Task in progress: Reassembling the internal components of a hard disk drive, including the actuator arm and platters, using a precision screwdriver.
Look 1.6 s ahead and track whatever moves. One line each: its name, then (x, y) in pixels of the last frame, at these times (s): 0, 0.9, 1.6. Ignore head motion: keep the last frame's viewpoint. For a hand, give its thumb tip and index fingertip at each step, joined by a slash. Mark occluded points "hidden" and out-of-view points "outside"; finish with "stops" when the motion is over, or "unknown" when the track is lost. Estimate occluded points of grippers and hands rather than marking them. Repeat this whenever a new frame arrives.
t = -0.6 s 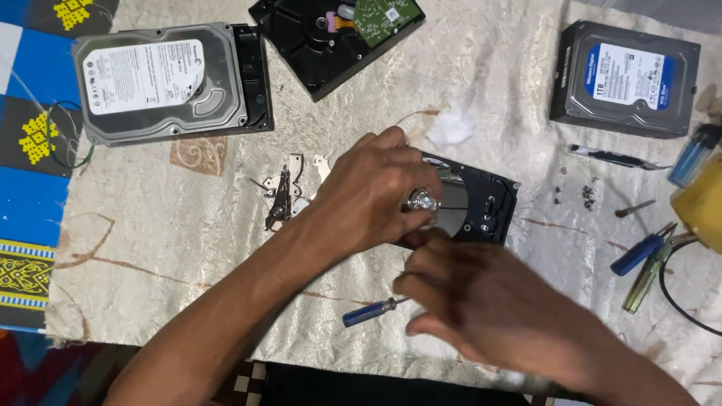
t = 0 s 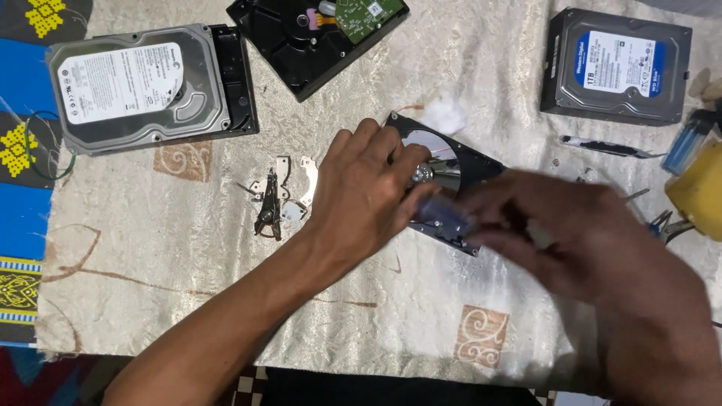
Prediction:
blue-handled precision screwdriver: (444, 214) (516, 166) (475, 176)
left hand: (433, 184)/(417, 153) (426, 246)/(419, 127) (414, 203)/(422, 164)
right hand: (470, 249)/(463, 211) (488, 183)/(520, 128) (465, 186)/(489, 146)

